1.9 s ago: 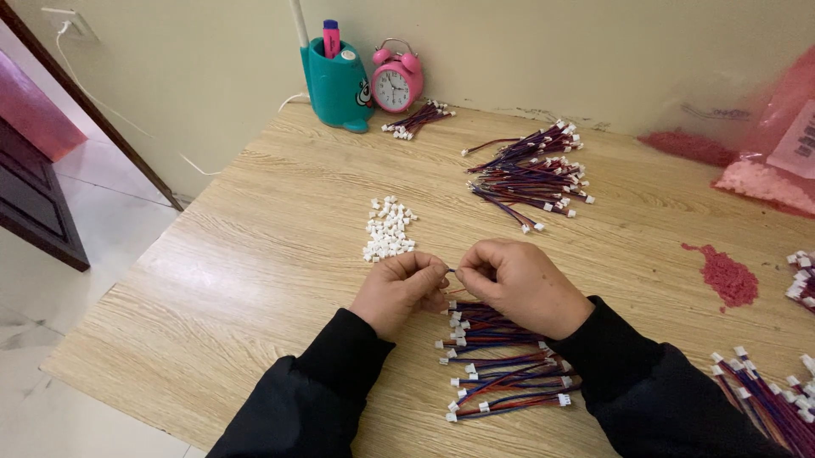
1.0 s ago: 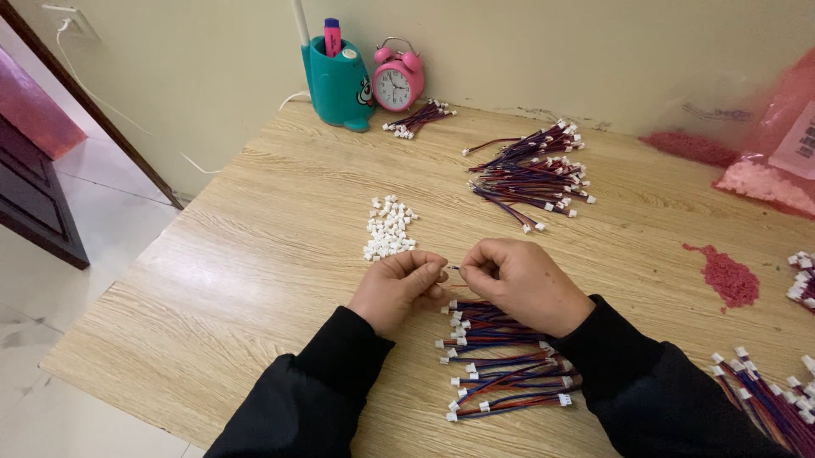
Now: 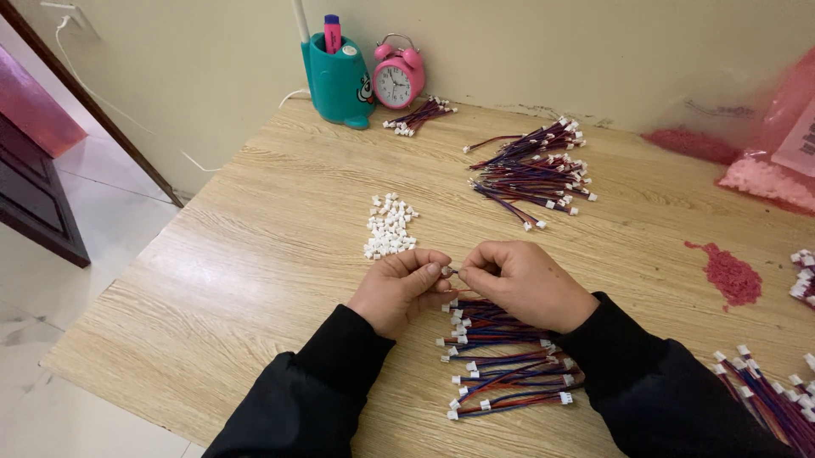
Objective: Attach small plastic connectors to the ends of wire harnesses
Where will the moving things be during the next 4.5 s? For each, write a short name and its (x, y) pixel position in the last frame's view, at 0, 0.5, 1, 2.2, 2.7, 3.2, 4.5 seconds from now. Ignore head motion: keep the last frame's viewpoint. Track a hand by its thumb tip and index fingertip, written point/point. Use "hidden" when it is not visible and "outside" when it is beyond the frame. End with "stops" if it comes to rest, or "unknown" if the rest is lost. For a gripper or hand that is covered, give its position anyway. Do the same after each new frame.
left hand: (438, 267)/(445, 262) (443, 269)/(449, 263) (443, 271)/(448, 262) (442, 262)/(446, 258) (443, 265)/(446, 259) (441, 262)/(445, 258) (428, 253)/(434, 253)
right hand: (461, 271)/(465, 281) (466, 274)/(469, 281) (466, 275)/(470, 280) (461, 271)/(465, 275) (460, 267)/(464, 273) (458, 266)/(458, 272) (444, 272)/(436, 267)

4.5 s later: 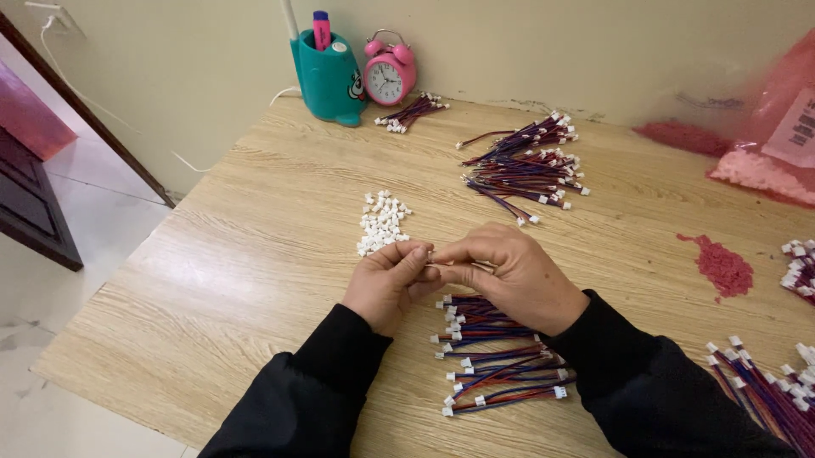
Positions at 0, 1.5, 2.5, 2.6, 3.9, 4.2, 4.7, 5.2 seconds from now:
red and blue wire harness: (458, 265) (449, 268) (485, 295) stops
small white plastic connector: hidden (438, 263) (450, 296) stops
red and blue wire harness: (498, 201) (498, 201) (498, 200) (498, 197) (452, 260) (458, 260) (460, 267) (462, 256)
left hand: (422, 251)/(428, 251) (432, 258)/(430, 244) (449, 273)/(453, 269) (449, 274)/(453, 269) (452, 266)/(453, 262) (445, 270)/(448, 270) (439, 271)/(442, 273) (428, 250)/(434, 249)
right hand: (437, 270)/(428, 265) (448, 261)/(458, 271) (513, 227)/(528, 225) (517, 223)/(529, 226) (457, 267)/(451, 244) (471, 251)/(464, 243) (473, 256)/(470, 249) (472, 259)/(470, 267)

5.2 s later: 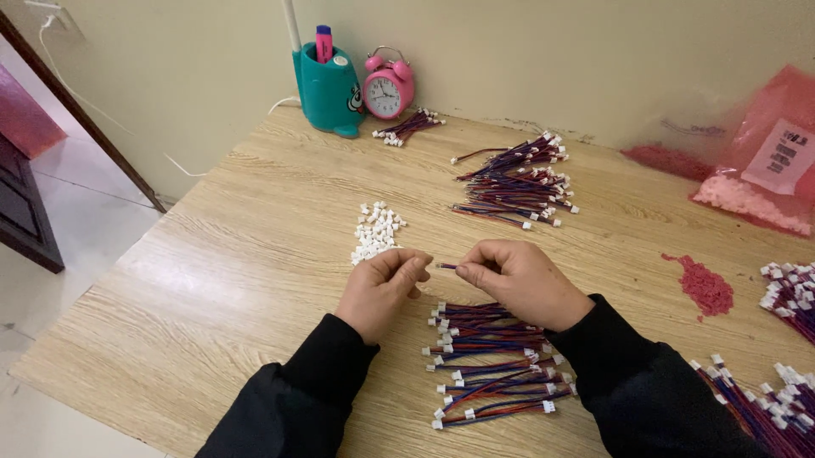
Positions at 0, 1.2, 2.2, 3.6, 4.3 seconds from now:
red and blue wire harness: (455, 267) (447, 275) (460, 282) (457, 282) (454, 286)
left hand: (422, 260)/(427, 259) (432, 271)/(435, 276) (375, 248)/(378, 247) (426, 273)/(430, 259) (430, 279)/(435, 264)
right hand: (464, 270)/(463, 277) (450, 272)/(450, 275) (461, 273)/(461, 278) (456, 276)/(458, 282) (453, 282)/(459, 285)

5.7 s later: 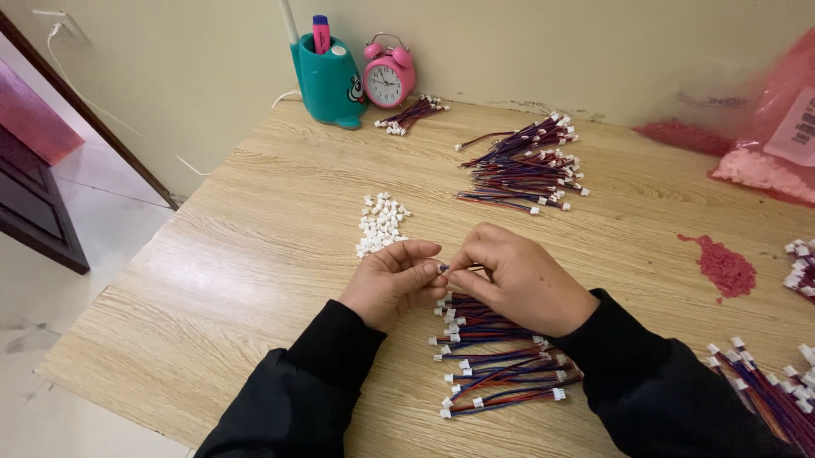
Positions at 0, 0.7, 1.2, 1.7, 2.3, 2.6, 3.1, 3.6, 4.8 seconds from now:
red and blue wire harness: (453, 272) (456, 270) (455, 271) (455, 272) (454, 272) (447, 274) (455, 271) (486, 294) (486, 294)
small white plastic connector: (441, 268) (441, 269) (440, 271) (441, 271) (440, 271) (438, 272) (440, 269) hidden (448, 297)
red and blue wire harness: (497, 204) (497, 204) (497, 204) (497, 204) (497, 204) (497, 204) (497, 204) (501, 205) (470, 246)
left hand: (435, 269)/(437, 252) (435, 271)/(437, 253) (434, 270)/(437, 253) (434, 272)/(437, 254) (433, 271)/(436, 255) (431, 271)/(434, 255) (435, 271)/(436, 253) (459, 287)/(462, 281) (429, 258)/(432, 261)
right hand: (452, 274)/(458, 279) (457, 272)/(470, 276) (459, 273)/(469, 277) (461, 275)/(469, 278) (457, 272)/(468, 277) (448, 278)/(461, 281) (453, 275)/(464, 275) (526, 214)/(531, 211) (504, 228)/(514, 224)

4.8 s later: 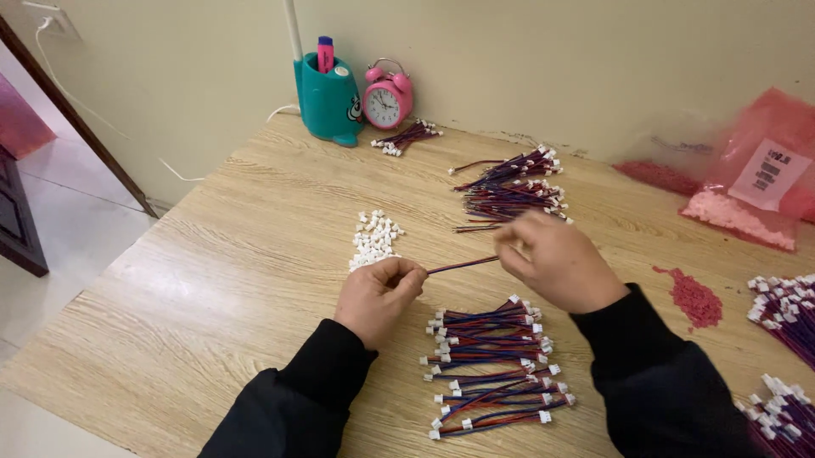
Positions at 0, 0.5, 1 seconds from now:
red and blue wire harness: (463, 265) (447, 270) (443, 273)
right hand: (497, 249)/(506, 246) (455, 274)/(452, 275) (455, 275)/(453, 281)

